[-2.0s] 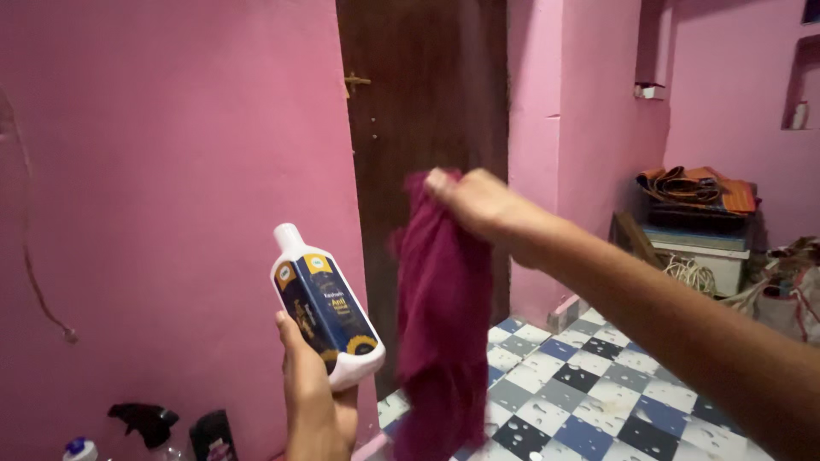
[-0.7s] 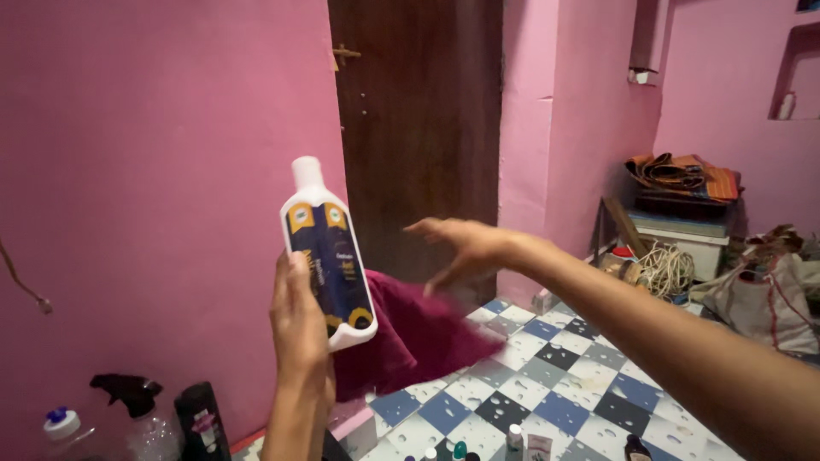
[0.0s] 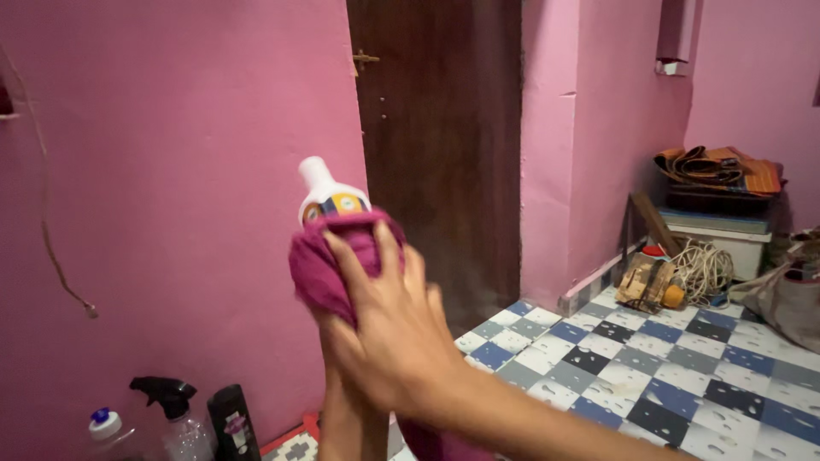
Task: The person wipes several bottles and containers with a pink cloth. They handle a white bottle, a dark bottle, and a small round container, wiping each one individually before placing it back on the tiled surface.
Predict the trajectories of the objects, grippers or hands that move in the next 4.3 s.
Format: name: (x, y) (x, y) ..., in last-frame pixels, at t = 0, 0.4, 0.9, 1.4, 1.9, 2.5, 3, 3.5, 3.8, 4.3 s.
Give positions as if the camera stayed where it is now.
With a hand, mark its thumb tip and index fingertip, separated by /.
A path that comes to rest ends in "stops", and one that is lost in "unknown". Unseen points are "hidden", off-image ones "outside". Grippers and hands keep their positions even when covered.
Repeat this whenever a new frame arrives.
pink cloth: (336, 262) (334, 200) (358, 232) (311, 244) (421, 225) (380, 327) (402, 334) (378, 302) (419, 280) (450, 295)
white bottle with navy label: (343, 243) (352, 241) (361, 255) (330, 257) (340, 284) (353, 274) (347, 262) (342, 249) (337, 268) (347, 258)
left hand: (322, 268)/(370, 235) (322, 270)/(379, 249) (293, 249)/(358, 227) (309, 286)/(354, 228) (303, 269)/(335, 253) (315, 265)/(363, 231) (319, 264)/(374, 241) (299, 267)/(352, 240) (295, 283)/(334, 244) (297, 271)/(332, 237)
right hand: (333, 293)/(337, 217) (338, 249)/(351, 177) (359, 297)/(357, 226) (292, 337)/(333, 233) (451, 107)/(435, 160) (362, 245)/(372, 207) (311, 175)/(336, 130) (380, 333)/(328, 324) (390, 316)/(367, 248) (407, 279)/(387, 238)

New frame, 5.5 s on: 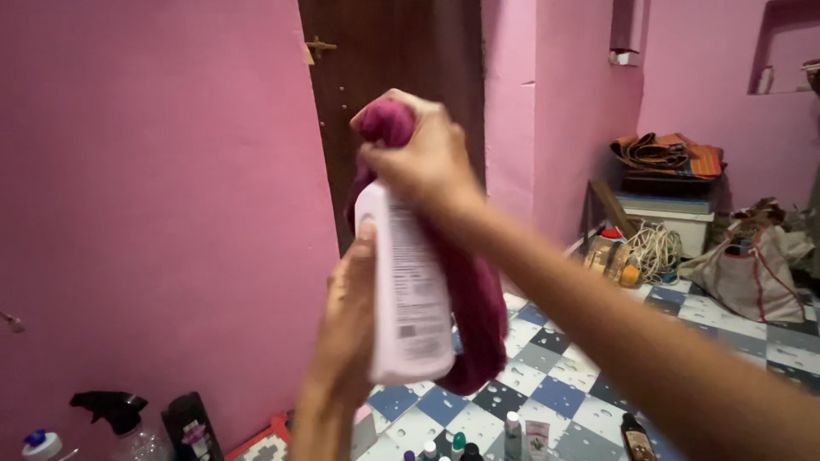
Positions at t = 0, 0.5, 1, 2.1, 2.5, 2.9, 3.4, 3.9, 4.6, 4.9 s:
pink cloth: (459, 269) (369, 200) (431, 310) (440, 316) (316, 223) (292, 214) (331, 251) (310, 279) (294, 339) (367, 324)
white bottle with navy label: (405, 275) (361, 246) (379, 270) (395, 289) (302, 234) (299, 251) (310, 243) (301, 256) (278, 264) (276, 272)
left hand: (367, 227)/(420, 238) (346, 243)/(385, 233) (336, 223)/(377, 203) (341, 229)/(392, 213) (274, 248)/(325, 209) (271, 259)/(305, 224) (272, 243)/(300, 216) (279, 235)/(326, 220) (219, 256)/(276, 230) (240, 259)/(294, 230)
right hand: (361, 150)/(358, 127) (339, 237)/(331, 204) (322, 169)/(321, 153) (345, 154)/(352, 127) (272, 274)/(266, 206) (256, 277)/(252, 199) (298, 282)/(313, 216) (278, 308)/(300, 219) (264, 307)/(276, 223) (279, 154)/(300, 137)

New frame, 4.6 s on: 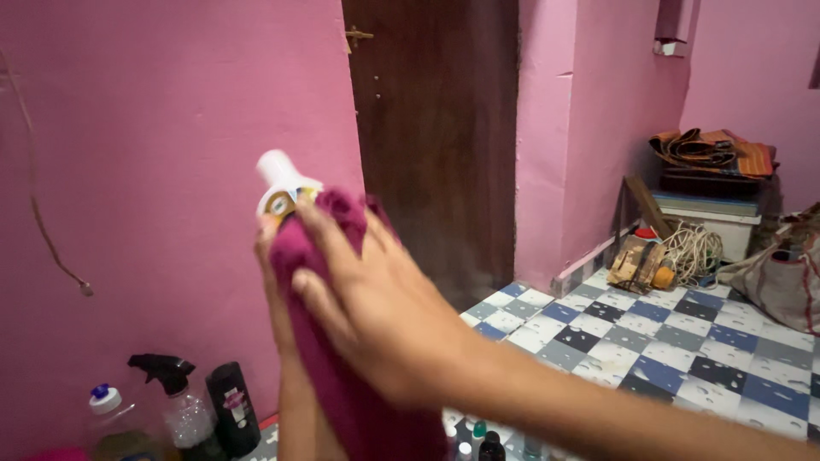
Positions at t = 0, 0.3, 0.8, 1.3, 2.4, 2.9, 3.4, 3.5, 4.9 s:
pink cloth: (327, 307) (393, 302) (411, 306) (391, 332) (420, 294) (374, 285) (361, 225) (389, 304) (419, 336)
white bottle with navy label: (311, 241) (309, 249) (306, 260) hidden hidden (286, 233) (334, 212) (357, 213) (336, 233)
left hand: (259, 230)/(310, 208) (277, 234)/(326, 209) (239, 252)/(281, 218) (328, 232)/(366, 204) (272, 187)/(312, 157) (223, 252)/(285, 197) (286, 215)/(339, 188) (305, 214)/(363, 188) (282, 225)/(330, 208)
right hand: (301, 276)/(313, 198) (315, 135)/(334, 120) (392, 305)/(361, 258) (287, 187)/(311, 122) (300, 123)/(329, 146) (327, 311)/(340, 213) (296, 200)/(344, 138) (318, 148)/(358, 138) (392, 245)/(388, 231)

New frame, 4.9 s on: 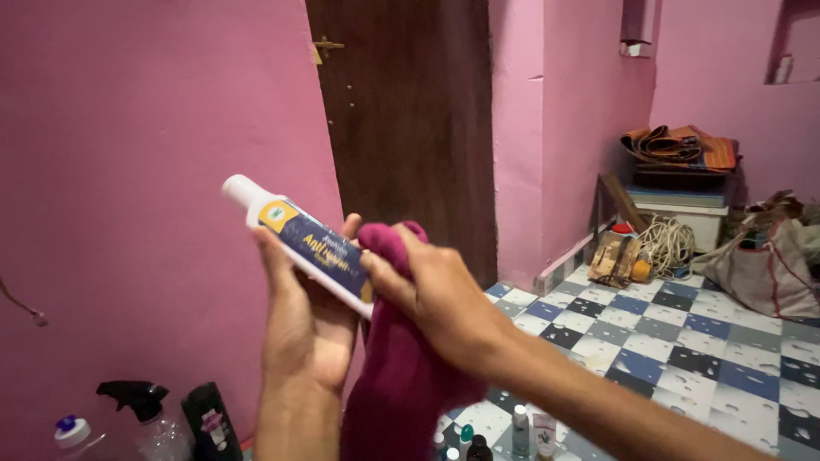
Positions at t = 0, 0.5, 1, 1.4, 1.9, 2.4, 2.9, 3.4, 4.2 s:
pink cloth: (397, 352) (405, 337) (366, 231) (418, 246) (401, 324) (317, 298) (324, 382) (304, 429) (349, 363)
white bottle with navy label: (310, 247) (357, 215) (305, 225) (343, 240) (241, 285) (185, 286) (251, 375) (248, 414) hidden
left hand: (250, 241)/(304, 221) (343, 224)/(363, 209) (244, 236)/(314, 193) (274, 236)/(342, 198) (215, 253)/(220, 247) (220, 267)/(159, 252) (189, 350)/(165, 320) (160, 378)/(154, 354) (236, 302)/(222, 278)
right hand: (365, 258)/(362, 243) (313, 185)/(357, 135) (314, 289)/(305, 197) (308, 236)/(282, 175) (356, 231)/(335, 266) (193, 183)/(250, 212) (240, 347)/(243, 312) (254, 387)/(247, 372) (290, 291)/(301, 273)

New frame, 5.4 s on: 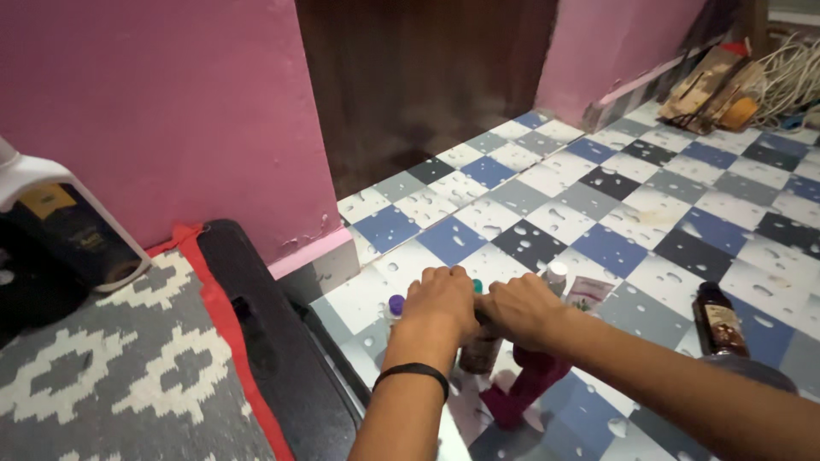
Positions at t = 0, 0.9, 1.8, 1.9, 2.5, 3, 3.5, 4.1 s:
dark brown bottle with beige label: (480, 346) outside hidden hidden hidden hidden hidden hidden

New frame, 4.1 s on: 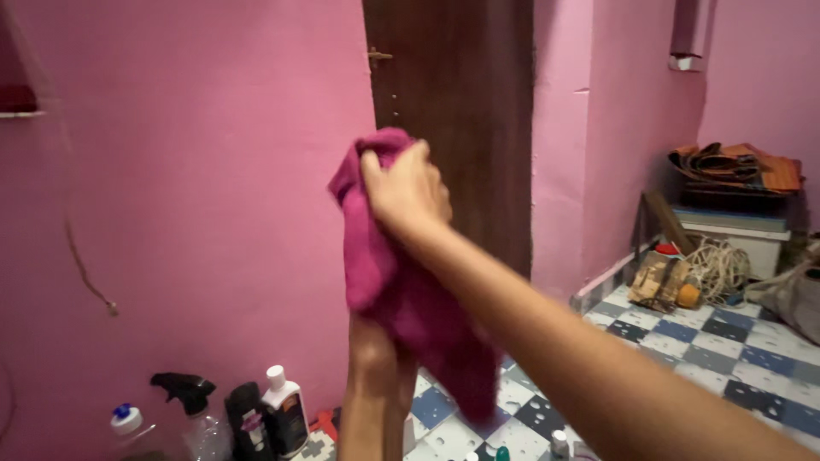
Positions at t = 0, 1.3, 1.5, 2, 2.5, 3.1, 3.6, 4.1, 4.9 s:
pink cloth: (404, 282) (424, 309) (457, 254) (469, 302) (458, 278) (457, 327) (361, 303) (389, 281) (477, 282)
dark brown bottle with beige label: hidden (314, 279) (344, 278) (424, 256) (417, 257) (392, 264) (325, 253) (352, 242) (426, 259)
left hand: (357, 273)/(394, 257) (334, 260)/(354, 267) (325, 257)/(348, 253) (381, 233)/(417, 229) (374, 232)/(425, 233) (359, 240)/(401, 222) (374, 279)/(351, 253) (321, 252)/(367, 232) (397, 236)/(439, 234)
right hand: (364, 151)/(417, 154) (424, 260)/(414, 247) (475, 194)/(460, 195) (377, 149)/(414, 121) (383, 150)/(393, 129) (361, 153)/(383, 119) (353, 355)/(304, 325) (377, 291)/(377, 215) (372, 152)/(382, 154)

